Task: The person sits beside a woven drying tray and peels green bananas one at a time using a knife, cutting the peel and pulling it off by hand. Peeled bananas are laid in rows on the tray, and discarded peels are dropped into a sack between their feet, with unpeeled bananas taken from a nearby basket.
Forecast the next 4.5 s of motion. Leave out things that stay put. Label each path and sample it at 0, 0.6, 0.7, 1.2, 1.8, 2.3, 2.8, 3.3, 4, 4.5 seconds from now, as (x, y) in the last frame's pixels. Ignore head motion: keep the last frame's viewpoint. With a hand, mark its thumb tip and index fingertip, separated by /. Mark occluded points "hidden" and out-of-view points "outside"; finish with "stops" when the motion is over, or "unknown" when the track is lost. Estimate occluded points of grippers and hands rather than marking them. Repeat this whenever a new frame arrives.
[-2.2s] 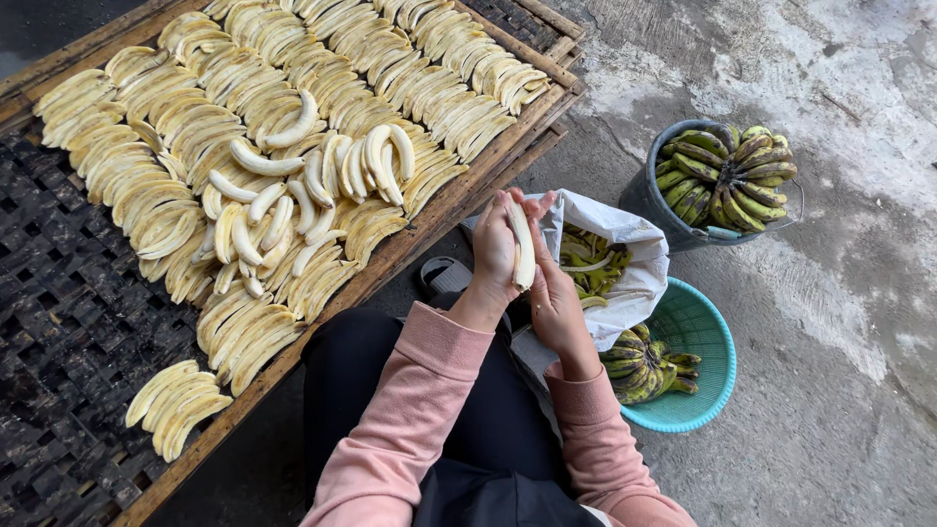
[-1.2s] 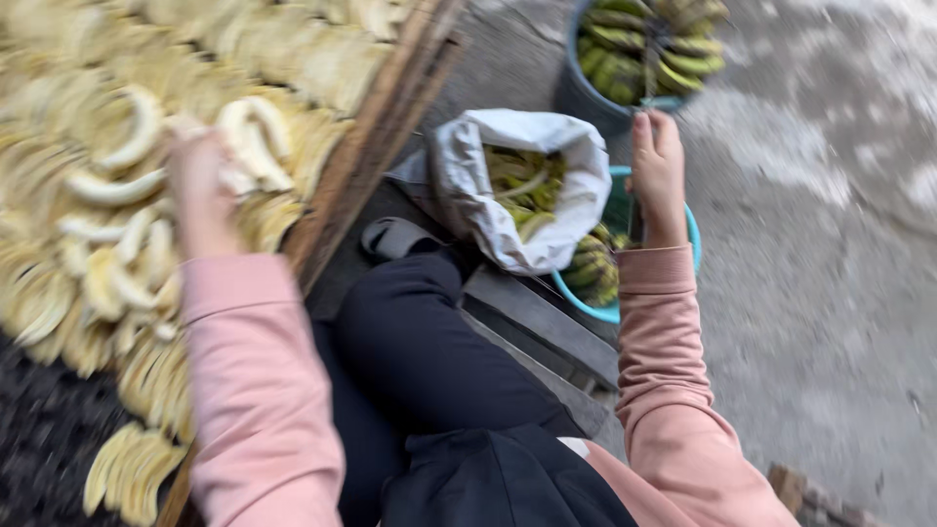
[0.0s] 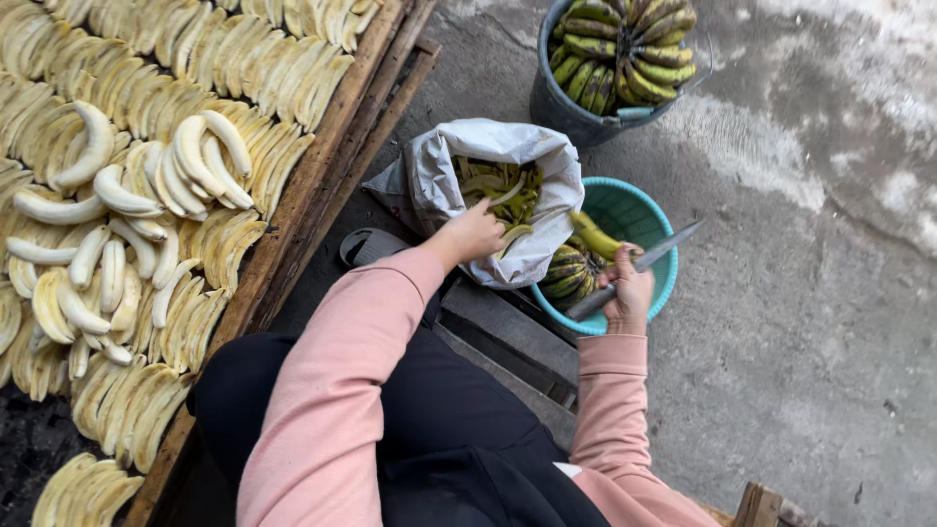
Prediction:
kitchen knife with dark handle: (638, 265) (580, 159) (609, 181) (601, 233) (466, 186) (503, 189) (516, 191) (505, 154) (487, 100) (129, 54)
single banana: (594, 236) (515, 179) (547, 178) (551, 210) (465, 169) (464, 170) (422, 145) (441, 150) (447, 93) (128, 106)
white sack of peels: (493, 199) (475, 156) (475, 162) (474, 206) stops
green banana peel: hidden hidden hidden hidden hidden hidden hidden hidden (458, 111) (141, 109)
left hand: (493, 243)/(493, 241) (434, 167)/(435, 175) (397, 165)/(402, 173) (503, 221)/(480, 235) (442, 173)/(441, 145) (456, 169)/(465, 146) (429, 142)/(420, 120) (454, 147)/(440, 131) (434, 59)/(440, 55) (120, 91)/(121, 69)
right hand: (625, 242)/(620, 243) (550, 156)/(547, 166) (579, 163)/(569, 171) (563, 221)/(581, 216) (469, 200)/(490, 154) (525, 155)/(485, 173) (505, 191)/(517, 162) (461, 187)/(465, 179) (462, 92)/(460, 107) (108, 86)/(136, 100)

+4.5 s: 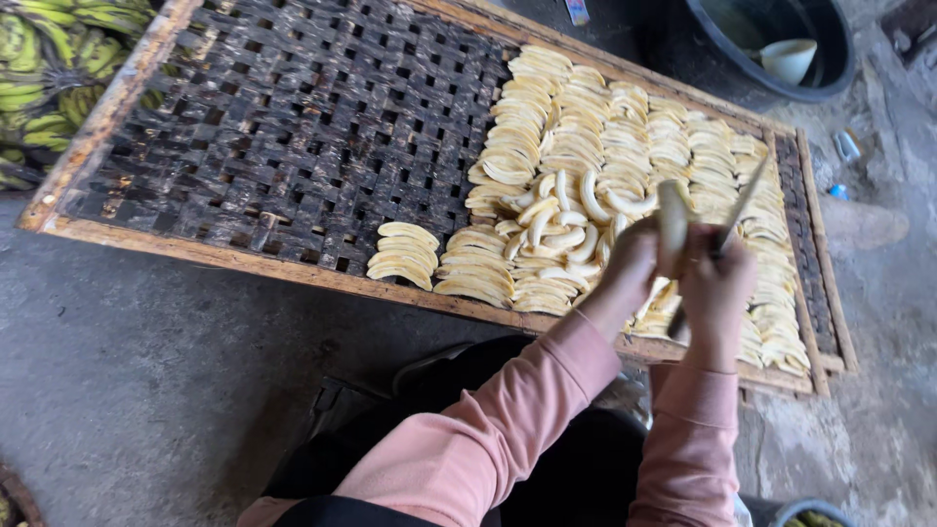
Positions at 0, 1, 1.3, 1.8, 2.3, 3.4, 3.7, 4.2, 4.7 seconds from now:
kitchen knife with dark handle: (725, 237) (729, 246) (731, 323) (698, 289) (658, 248) (603, 251) (563, 271) (534, 262) (538, 255)
single banana: (672, 227) (685, 227) (646, 222) (718, 251) (626, 212) (543, 205) (539, 211) (521, 212) (529, 212)
green banana peel: (672, 234) (686, 236) (740, 292) hidden hidden hidden hidden hidden hidden
left hand: (675, 218)/(690, 218) (671, 246)/(674, 219) (654, 216)/(659, 199) (705, 262)/(720, 235) (646, 186)/(638, 162) (512, 162)/(531, 157) (505, 158)/(530, 154) (484, 153)/(509, 150) (492, 153)/(514, 152)
right hand: (696, 226)/(687, 237) (704, 231)/(689, 237) (760, 288)/(756, 285) (781, 325)/(821, 319) (652, 237)/(631, 231) (600, 271)/(609, 226) (572, 275)/(566, 224) (548, 283)/(544, 234) (553, 276)/(549, 230)

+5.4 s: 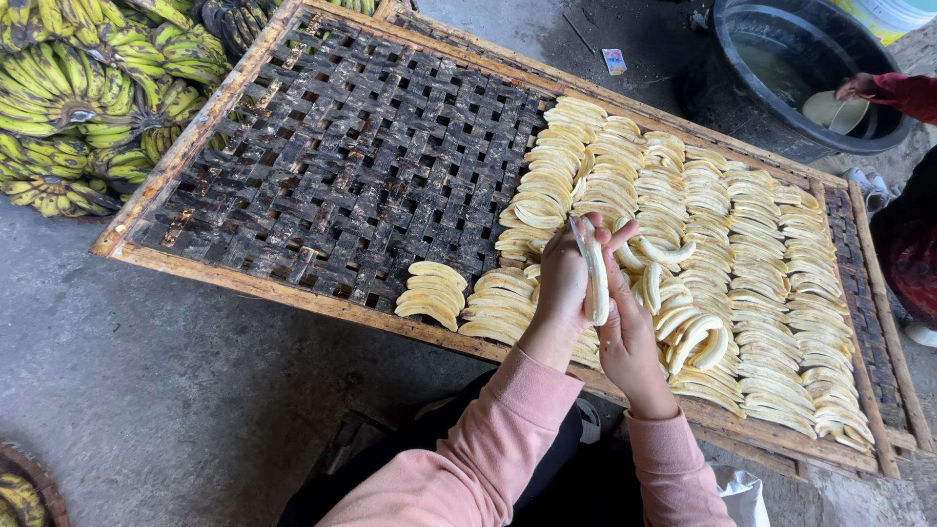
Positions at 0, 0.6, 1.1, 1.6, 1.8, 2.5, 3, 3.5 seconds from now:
kitchen knife with dark handle: (583, 249) (614, 241) (727, 299) hidden hidden hidden hidden hidden
single banana: (596, 278) (608, 267) (390, 180) (392, 204) (453, 231) (323, 194) (386, 265) (389, 284)
left hand: (582, 228)/(595, 224) (611, 215)/(641, 221) (401, 143)/(399, 145) (407, 217)/(404, 193) (445, 249)/(452, 220) (344, 171)/(346, 175) (385, 258)/(381, 248) (382, 261)/(373, 247)
right hand: (603, 298)/(607, 253) (624, 278)/(635, 232) (716, 291)/(750, 285) (832, 475)/(894, 485) (645, 297)/(655, 270) (398, 295)/(403, 290) (481, 266)/(480, 260) (608, 282)/(582, 257)

